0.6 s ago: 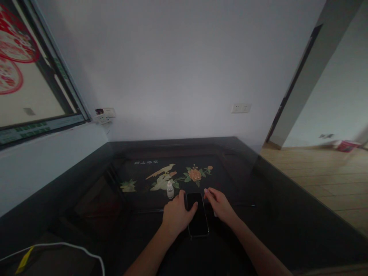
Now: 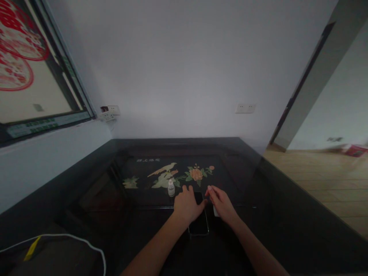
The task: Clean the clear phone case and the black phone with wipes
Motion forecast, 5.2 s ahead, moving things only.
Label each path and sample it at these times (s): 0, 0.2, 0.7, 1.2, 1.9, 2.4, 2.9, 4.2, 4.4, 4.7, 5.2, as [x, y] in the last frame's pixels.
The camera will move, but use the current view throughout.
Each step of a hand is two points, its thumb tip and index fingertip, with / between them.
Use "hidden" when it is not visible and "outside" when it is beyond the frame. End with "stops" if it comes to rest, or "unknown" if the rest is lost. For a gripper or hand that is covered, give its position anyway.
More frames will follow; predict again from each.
black phone: [199, 216] [199, 216] [199, 216] [199, 216] [199, 216] [199, 216] [198, 215] [199, 201] [200, 199] stops
clear patterned phone case: [199, 217] [199, 217] [199, 217] [199, 217] [199, 217] [199, 217] [198, 216] [199, 202] [200, 200] stops
left hand: [206, 200]/[192, 192] [206, 202]/[192, 192] [206, 202]/[193, 191] [205, 201]/[191, 191] [205, 201]/[192, 192] [206, 201]/[191, 192] [204, 200]/[191, 190] [191, 182]/[193, 181] [192, 182]/[194, 180] [191, 180]/[196, 180] [192, 180]/[197, 185]
right hand: [208, 187]/[207, 197] [209, 187]/[207, 198] [207, 188]/[205, 199] [206, 189]/[205, 200] [205, 190]/[204, 200] [206, 190]/[205, 200] [206, 190]/[205, 200] [201, 201]/[198, 196] [203, 196]/[200, 194] stops

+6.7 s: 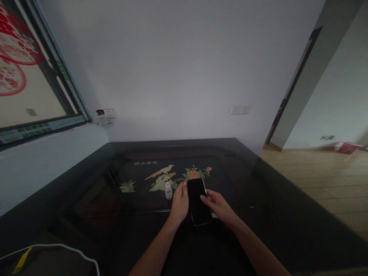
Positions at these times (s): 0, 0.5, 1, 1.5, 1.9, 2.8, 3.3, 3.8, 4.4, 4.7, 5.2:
black phone: [199, 202] [201, 208] [194, 213] [195, 208] [196, 208] [197, 212] [197, 212] [202, 216] [206, 212] stops
clear patterned phone case: [199, 202] [199, 209] [192, 213] [195, 206] [196, 207] [195, 212] [195, 212] [190, 215] [185, 214] [185, 218] [187, 219]
left hand: [187, 181]/[191, 189] [190, 183]/[200, 181] [197, 188]/[201, 185] [204, 200]/[202, 185] [205, 200]/[201, 187] [206, 206]/[203, 191] [206, 203]/[200, 191] [198, 193]/[195, 188] [192, 185]/[187, 188] [194, 193]/[186, 189] [194, 201]/[191, 194]
right hand: [201, 197]/[196, 196] [202, 199]/[195, 198] [203, 194]/[196, 200] [206, 195]/[201, 204] [206, 195]/[202, 204] [204, 201]/[199, 204] [204, 198]/[200, 203] [205, 191]/[203, 198] [209, 187]/[209, 198] stops

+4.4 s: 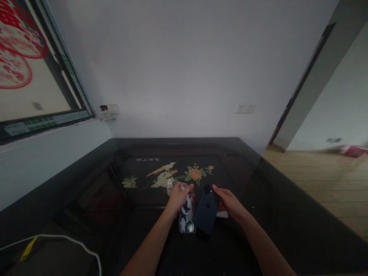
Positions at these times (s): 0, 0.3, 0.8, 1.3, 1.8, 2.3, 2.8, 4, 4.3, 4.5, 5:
black phone: [207, 210] [207, 210] [207, 211] [206, 212] [205, 207] [201, 208] [198, 196] [207, 218] stops
left hand: [194, 183]/[188, 186] [195, 191]/[187, 186] [195, 199]/[192, 191] [197, 198]/[195, 192] [205, 191]/[207, 194] [204, 194]/[211, 205] [208, 199]/[200, 191] [211, 248]/[212, 191] [210, 247]/[211, 191] [209, 247]/[212, 192] [210, 248]/[213, 193]
right hand: [211, 186]/[210, 196] [211, 186]/[210, 196] [211, 187]/[208, 196] [211, 187]/[208, 197] [216, 184]/[211, 191] [215, 186]/[207, 191] [215, 185]/[204, 189] [207, 196]/[205, 193] [208, 195]/[207, 194] [210, 193]/[208, 195] [212, 193]/[209, 197]

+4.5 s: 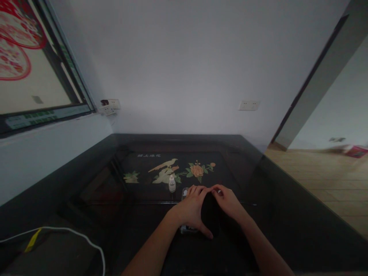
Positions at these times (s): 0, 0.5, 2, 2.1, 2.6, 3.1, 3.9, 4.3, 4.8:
small clear bottle: [172, 185] [172, 185] [172, 185] [172, 185] [172, 183] [172, 182] [193, 196] stops
white dropper cap: [171, 178] [171, 178] [171, 178] [171, 178] [172, 176] [172, 175] [205, 194] stops
left hand: [211, 243]/[215, 189] [212, 243]/[216, 190] [217, 223]/[215, 195] [214, 205]/[212, 197] [192, 178]/[189, 185] [178, 189]/[172, 175] [200, 201]/[194, 194] [200, 204]/[194, 196] [198, 201]/[193, 198]
right hand: [212, 190]/[210, 192] [214, 189]/[211, 193] [221, 185]/[221, 186] [220, 187]/[221, 189] [215, 187]/[219, 198] [210, 187]/[212, 197] [203, 198]/[203, 194] [202, 194]/[201, 195] [201, 198]/[200, 192]

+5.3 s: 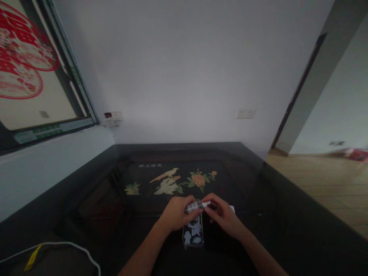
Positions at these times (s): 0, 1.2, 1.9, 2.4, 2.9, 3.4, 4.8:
small clear bottle: [194, 207] [193, 204] [177, 190] [177, 192] [177, 192] [179, 194] [190, 205]
white dropper cap: [206, 204] [212, 200] [224, 189] [226, 188] [226, 193] [224, 190] [217, 193]
left hand: [200, 212]/[195, 209] [199, 208]/[194, 206] [181, 189]/[179, 189] [181, 192]/[179, 191] [182, 192]/[180, 191] [184, 193]/[182, 192] [199, 210]/[199, 200]
right hand: [205, 208]/[202, 204] [209, 199]/[209, 198] [225, 186]/[223, 186] [225, 186]/[223, 185] [224, 189]/[223, 191] [225, 186]/[223, 185] [216, 193]/[215, 191]

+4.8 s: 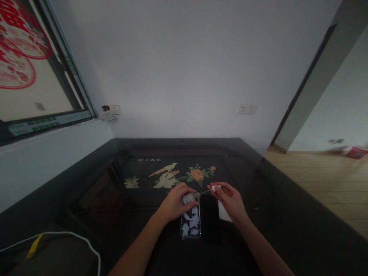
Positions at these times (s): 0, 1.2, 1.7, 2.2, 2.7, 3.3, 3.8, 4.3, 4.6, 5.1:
white dropper cap: [215, 188] [204, 201] stops
left hand: [197, 203]/[197, 194] [198, 211]/[200, 197] [198, 208]/[201, 196] [199, 209]/[201, 194] [199, 210]/[202, 195] [201, 210]/[203, 196] [202, 211]/[203, 198] [202, 211]/[202, 198] [202, 209]/[202, 198] [200, 209]/[200, 199]
right hand: [215, 187]/[214, 186] [203, 200]/[204, 202] [202, 203]/[206, 203] [202, 203]/[204, 200] [202, 204]/[204, 202] [206, 200]/[202, 193] [203, 201]/[202, 202] [202, 202]/[202, 202] [203, 202]/[200, 196] [201, 203]/[201, 201]

